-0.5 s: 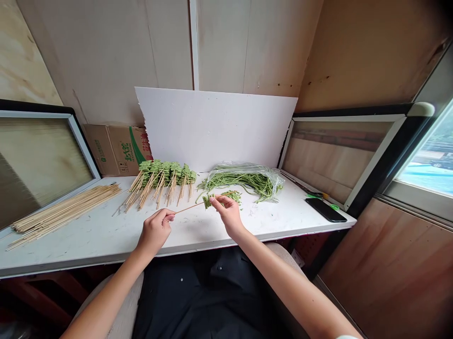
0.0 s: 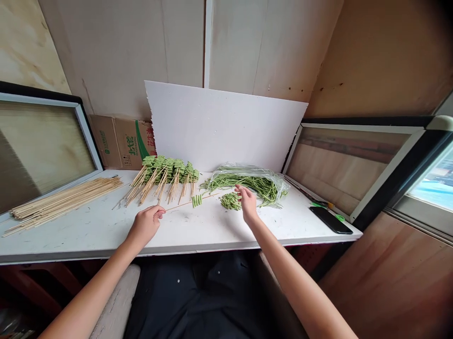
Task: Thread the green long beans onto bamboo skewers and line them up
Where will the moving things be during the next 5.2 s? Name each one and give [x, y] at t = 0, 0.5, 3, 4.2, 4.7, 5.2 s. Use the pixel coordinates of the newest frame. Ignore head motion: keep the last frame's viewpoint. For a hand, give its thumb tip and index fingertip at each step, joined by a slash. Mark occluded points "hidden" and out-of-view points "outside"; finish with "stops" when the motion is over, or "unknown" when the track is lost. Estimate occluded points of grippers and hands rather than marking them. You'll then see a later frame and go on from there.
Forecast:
bamboo skewer with green bean pieces: [195, 201] [197, 209] [193, 214] [192, 212] [190, 212] [168, 209]
green long bean: hidden hidden hidden hidden [238, 156] [230, 129]
left hand: [159, 213]/[165, 215] [159, 217]/[166, 219] [156, 221]/[164, 219] [156, 220]/[163, 219] [153, 217]/[160, 219] [137, 208]/[143, 212]

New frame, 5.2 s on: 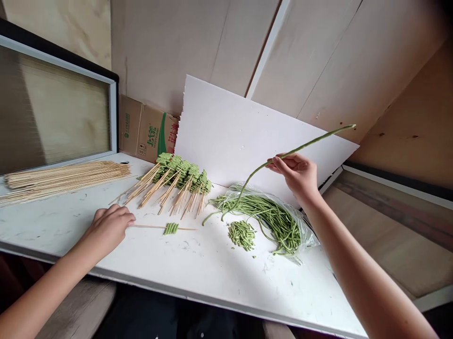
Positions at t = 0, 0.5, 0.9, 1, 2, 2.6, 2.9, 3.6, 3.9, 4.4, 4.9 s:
bamboo skewer with green bean pieces: [168, 228] [127, 248] stops
green long bean: [275, 160] [224, 203] [199, 218] [191, 220] [146, 241] [140, 248] [144, 247] [140, 251] [139, 251] [135, 251] [141, 245]
left hand: [133, 217]/[138, 222] [185, 224]/[184, 199] [145, 218]/[162, 215] [137, 212]/[155, 209] [187, 240]/[200, 239] [194, 247]/[200, 244] [193, 249]/[198, 259] [192, 246]/[199, 252] [191, 240]/[203, 237] [191, 239]/[196, 233] [196, 248]/[198, 237]
right hand: [275, 159]/[275, 160] [218, 207]/[219, 201] [215, 226]/[215, 219] [220, 228]/[221, 221] [204, 253]/[203, 247] [206, 252]/[200, 249] [207, 252]/[197, 257] [211, 245]/[210, 246] [239, 228]/[238, 228] [249, 223]/[248, 222] [200, 254]/[198, 244]

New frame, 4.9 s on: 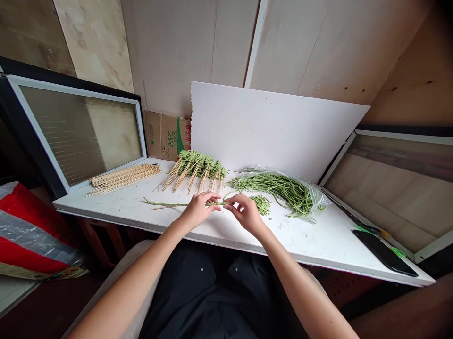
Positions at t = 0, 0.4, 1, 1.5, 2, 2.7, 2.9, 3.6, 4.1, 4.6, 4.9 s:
green long bean: [184, 204] [184, 207] [185, 207] [182, 208] [185, 206] [182, 209] [182, 210] [171, 217] [207, 206] [154, 235] [156, 233]
left hand: [221, 207]/[221, 200] [219, 206]/[223, 206] [220, 207]/[224, 210] [216, 202]/[222, 201] [218, 207]/[223, 198] [217, 207]/[223, 213] [215, 206]/[222, 214] [205, 196]/[213, 197] [218, 207]/[222, 200] [221, 207]/[223, 208] [224, 208]/[222, 216]
right hand: [224, 206]/[222, 203] [225, 207]/[221, 205] [223, 208]/[224, 209] [228, 212]/[229, 213] [223, 206]/[222, 204] [224, 207]/[221, 209] [224, 207]/[223, 210] [228, 206]/[229, 210] [225, 205]/[223, 204] [226, 206]/[222, 206] [228, 204]/[226, 209]

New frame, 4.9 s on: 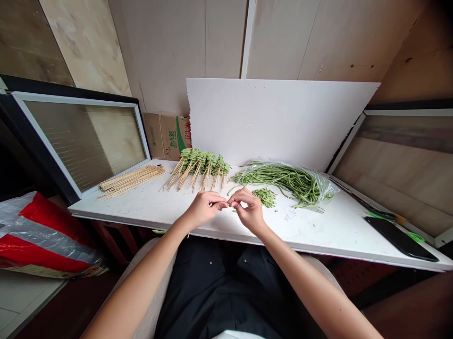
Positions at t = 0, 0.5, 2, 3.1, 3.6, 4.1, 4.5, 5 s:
green long bean: [163, 231] [218, 194] [219, 204] [215, 201] [214, 200] [217, 206] [216, 196] [218, 197]
left hand: [227, 203]/[226, 211] [218, 196]/[225, 192] [221, 201]/[228, 207] [224, 203]/[228, 192] [226, 200]/[227, 201] [226, 205]/[226, 215] [219, 194]/[224, 196] [219, 197]/[225, 195]
right hand: [231, 199]/[229, 204] [237, 202]/[240, 206] [233, 197]/[232, 200] [227, 203]/[225, 199] [230, 201]/[226, 199] [230, 200]/[230, 206] [239, 193]/[239, 194] [243, 194]/[243, 207]

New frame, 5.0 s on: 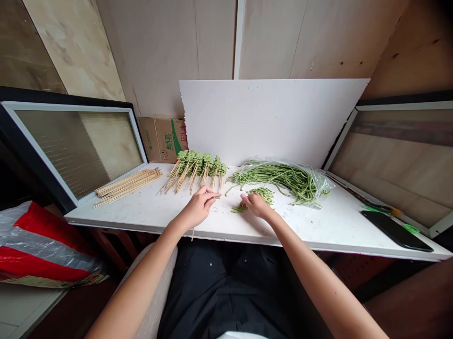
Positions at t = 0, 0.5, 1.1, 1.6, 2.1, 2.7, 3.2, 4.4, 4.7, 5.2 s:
green long bean: [214, 198] [215, 202] [211, 204] [211, 205] [218, 203] [213, 193] [213, 197] [216, 207] [213, 198] [214, 194]
left hand: [215, 198]/[222, 195] [223, 204]/[225, 196] [224, 203]/[225, 204] [226, 203]/[226, 210] [225, 202]/[226, 207] [214, 194]/[219, 192] [213, 198]/[219, 189] [222, 206]/[223, 212] [219, 197]/[220, 197] [215, 195]/[219, 191]
right hand: [240, 194]/[241, 207] [225, 203]/[223, 200] [227, 201]/[221, 202] [226, 202]/[225, 204] [225, 201]/[225, 203] [239, 188]/[239, 189] unknown

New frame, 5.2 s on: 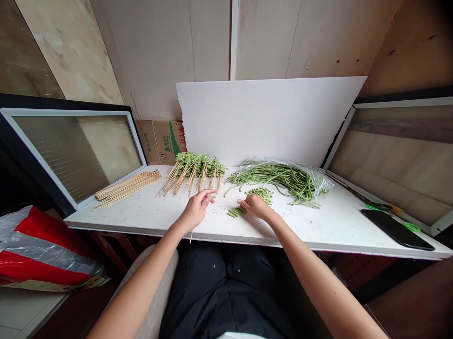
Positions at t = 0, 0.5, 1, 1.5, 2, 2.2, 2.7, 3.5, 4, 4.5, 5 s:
green long bean: [211, 196] [215, 200] [218, 203] [216, 206] [214, 200] [214, 201] [217, 200] stops
left hand: [212, 197]/[216, 192] [221, 205]/[218, 195] [225, 208]/[223, 197] [226, 206]/[227, 208] [220, 201]/[221, 198] [218, 201]/[218, 185] [220, 204]/[221, 187] [220, 201]/[224, 196] [224, 202]/[225, 195] stops
right hand: [237, 200]/[247, 211] [237, 198]/[243, 208] [224, 203]/[222, 201] [227, 200]/[223, 205] [237, 196]/[239, 197] [240, 203]/[245, 208] [222, 209]/[219, 198] [226, 199]/[221, 197] [226, 199]/[222, 196] [226, 199]/[222, 197] [227, 198]/[224, 199]

